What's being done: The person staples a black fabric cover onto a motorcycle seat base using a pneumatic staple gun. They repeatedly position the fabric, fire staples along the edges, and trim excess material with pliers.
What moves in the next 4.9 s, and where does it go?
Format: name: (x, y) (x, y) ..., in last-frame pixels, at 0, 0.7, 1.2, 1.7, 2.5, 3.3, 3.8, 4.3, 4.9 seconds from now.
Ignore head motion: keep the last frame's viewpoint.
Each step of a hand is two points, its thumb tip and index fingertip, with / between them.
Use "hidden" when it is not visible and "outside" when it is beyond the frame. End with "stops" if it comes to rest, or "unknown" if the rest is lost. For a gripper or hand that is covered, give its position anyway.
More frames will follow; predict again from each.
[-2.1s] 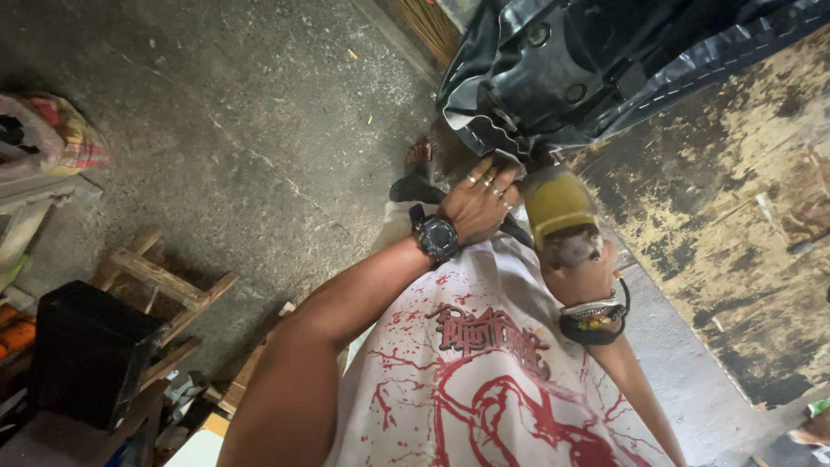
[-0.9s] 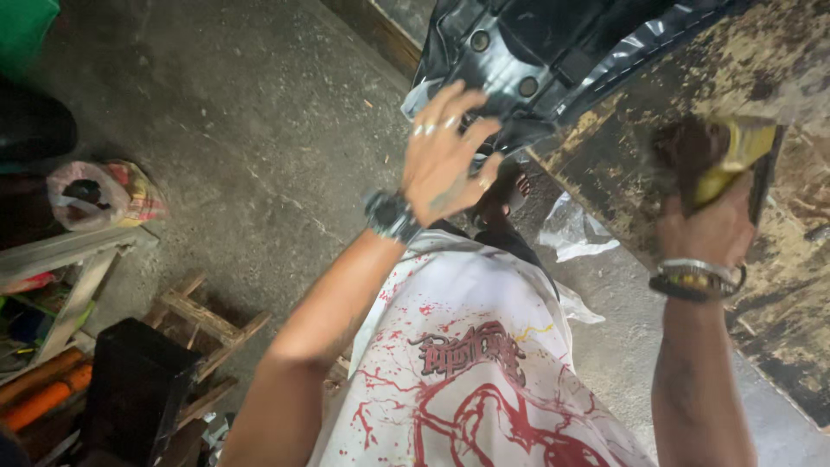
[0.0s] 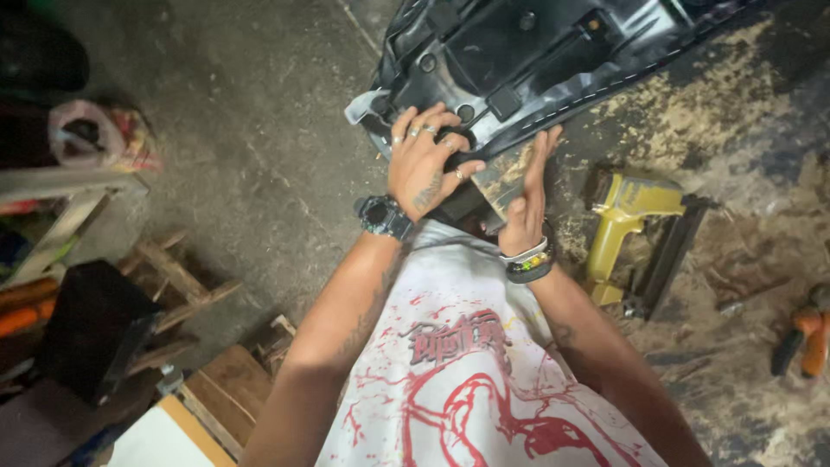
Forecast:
black motorcycle seat with cover: (532, 54) outside outside outside outside (556, 67) (560, 77) (567, 84) (581, 86)
yellow pneumatic staple gun: (638, 233) (638, 233) (638, 233) (638, 233) (638, 233) (638, 233) (641, 224) (503, 259) (480, 226)
left hand: (481, 169)/(462, 152) outside/(358, 9) outside outside (427, 140)/(450, 60) (470, 190)/(500, 165) (470, 193)/(503, 166) (484, 199)/(514, 173) (496, 194)/(522, 170)
right hand: (519, 203)/(545, 133) (387, 73)/outside outside outside (430, 28)/(464, 37) (614, 209)/(681, 189) (599, 243)/(682, 231) (498, 297)/(542, 256) (476, 258)/(520, 231)

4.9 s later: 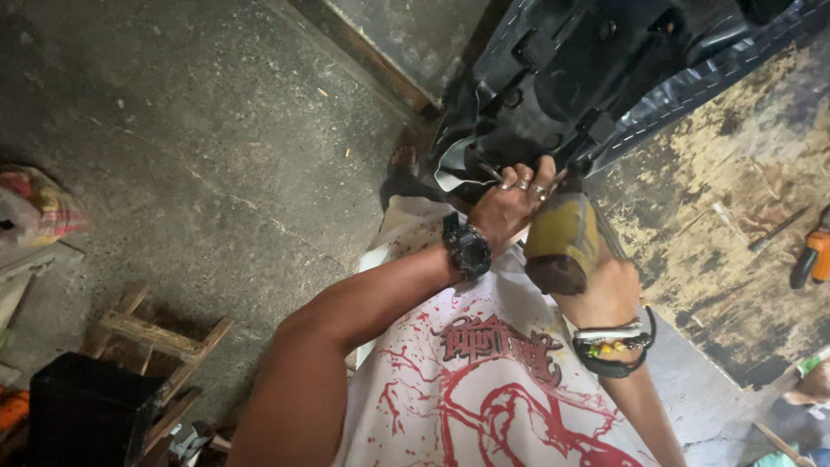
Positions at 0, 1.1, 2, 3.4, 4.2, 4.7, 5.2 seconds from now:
black motorcycle seat with cover: (610, 65) (604, 62) (606, 47) (612, 46) (614, 58) (610, 68) (600, 94)
yellow pneumatic staple gun: (565, 240) (706, 233) (763, 258) (763, 258) (763, 258) (704, 239) (659, 267)
left hand: (534, 188)/(558, 160) (521, 187)/(498, 138) (497, 211)/(498, 205) (532, 195)/(514, 188) (537, 193)/(510, 201) stops
right hand: (542, 261)/(579, 225) (620, 221)/(700, 205) (543, 175)/(541, 156) (544, 185)/(541, 181) (527, 192)/(520, 194) (650, 250)/(717, 230) (611, 275)/(633, 252)

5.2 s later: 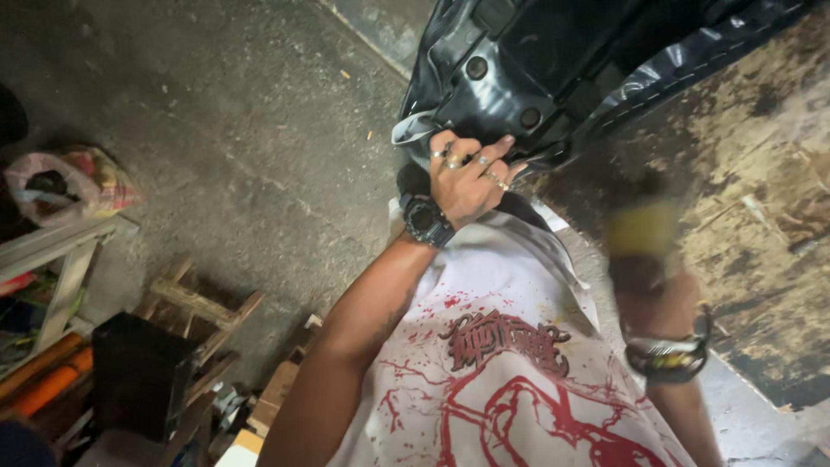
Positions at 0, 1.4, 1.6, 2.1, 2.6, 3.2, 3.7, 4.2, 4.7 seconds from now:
yellow pneumatic staple gun: (643, 240) (539, 223) (541, 222) (544, 245) (545, 223) (535, 239) (537, 255) (527, 231) (528, 224)
left hand: (520, 164)/(497, 172) (516, 158)/(507, 162) (513, 158)/(515, 141) (508, 158)/(502, 150) (510, 169)/(512, 148) (494, 187)/(506, 152) (485, 191)/(504, 154) (494, 187)/(508, 159) (488, 183)/(507, 156)
right hand: (614, 255)/(641, 231) (504, 257)/(526, 216) (504, 252)/(527, 213) (516, 268)/(528, 250) (519, 257)/(528, 232) (508, 271)/(527, 248) (515, 284)/(534, 257) (508, 264)/(520, 249) (505, 262)/(521, 249)

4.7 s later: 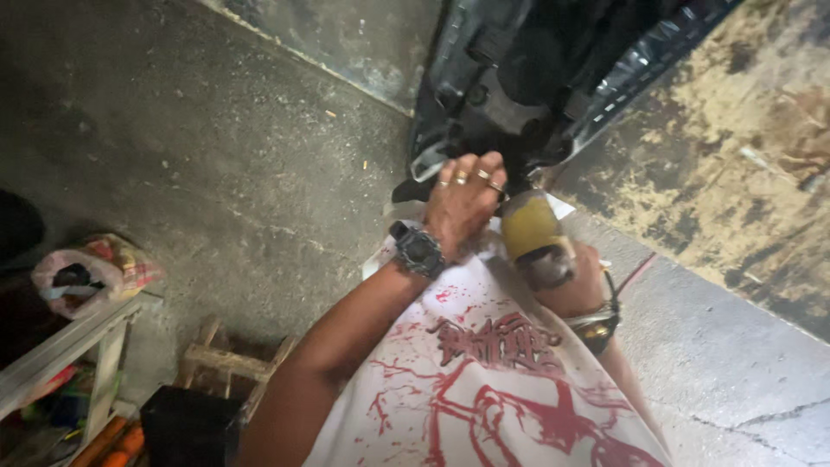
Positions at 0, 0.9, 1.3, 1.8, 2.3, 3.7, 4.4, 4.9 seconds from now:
black motorcycle seat with cover: (564, 62) (544, 49) (545, 59) (563, 63) (578, 56) (589, 52) (570, 32) (568, 18)
yellow pneumatic staple gun: (536, 233) (588, 248) (576, 262) (566, 245) (552, 240) (570, 226) (632, 248) (705, 180)
left hand: (488, 196)/(501, 167) (493, 191)/(523, 157) (496, 189)/(480, 127) (516, 184)/(522, 133) (520, 170)/(524, 159) (536, 175)/(536, 164) (518, 168)/(520, 145) (555, 145)/(540, 122)
right hand: (521, 267)/(534, 252) (571, 274)/(583, 243) (567, 275)/(583, 240) (555, 272)/(581, 222) (539, 256)/(563, 215) (559, 254)/(577, 225) (595, 267)/(617, 248) (671, 200)/(706, 175)

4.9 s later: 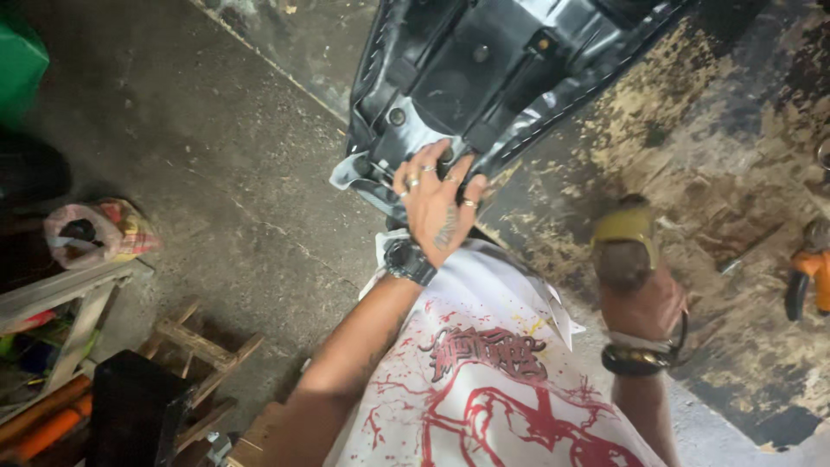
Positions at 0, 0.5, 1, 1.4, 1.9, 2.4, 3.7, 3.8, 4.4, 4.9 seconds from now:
black motorcycle seat with cover: (499, 75) (505, 74) (509, 90) (510, 90) (515, 91) (522, 91) (548, 88) (547, 86) (541, 88) (550, 91)
yellow pneumatic staple gun: (625, 244) (640, 218) (640, 218) (640, 218) (640, 218) (652, 220) (594, 261) (583, 254) (587, 266) (565, 249)
left hand: (482, 182)/(472, 159) (484, 173)/(470, 175) (482, 184)/(475, 179) (469, 228)/(482, 185) (471, 226)/(487, 185) (463, 218)/(493, 186) (492, 223)/(511, 194) stops
right hand: (601, 259)/(636, 242) (555, 219)/(571, 198) (494, 189)/(487, 208) (496, 187)/(487, 202) (588, 240)/(613, 213) (624, 257)/(679, 226) (582, 309)/(604, 267) (578, 307)/(598, 268) (564, 305)/(582, 268) (557, 304)/(571, 266)

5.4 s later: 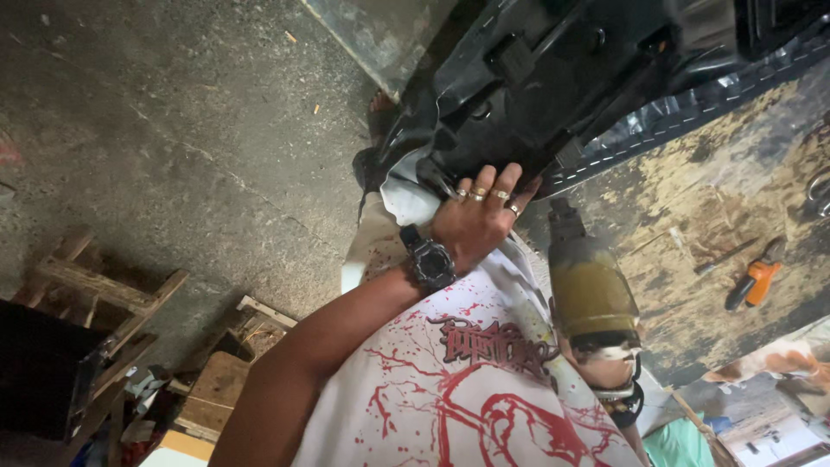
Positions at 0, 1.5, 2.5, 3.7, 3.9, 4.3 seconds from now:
black motorcycle seat with cover: (603, 78) (603, 79) (615, 104) (569, 53) (570, 35) (577, 19)
yellow pneumatic staple gun: (591, 288) (562, 278) (536, 276) (640, 227) (635, 225) (624, 246)
left hand: (506, 201)/(534, 177) (508, 212)/(539, 177) (491, 260)/(507, 209) (491, 212)/(512, 177) (494, 213)/(509, 176) (511, 223)/(511, 178)
right hand: (555, 317)/(571, 283) (539, 317)/(558, 298) (527, 312)/(553, 295) (584, 242)/(644, 223) (586, 237)/(637, 220) (624, 186)/(644, 172)

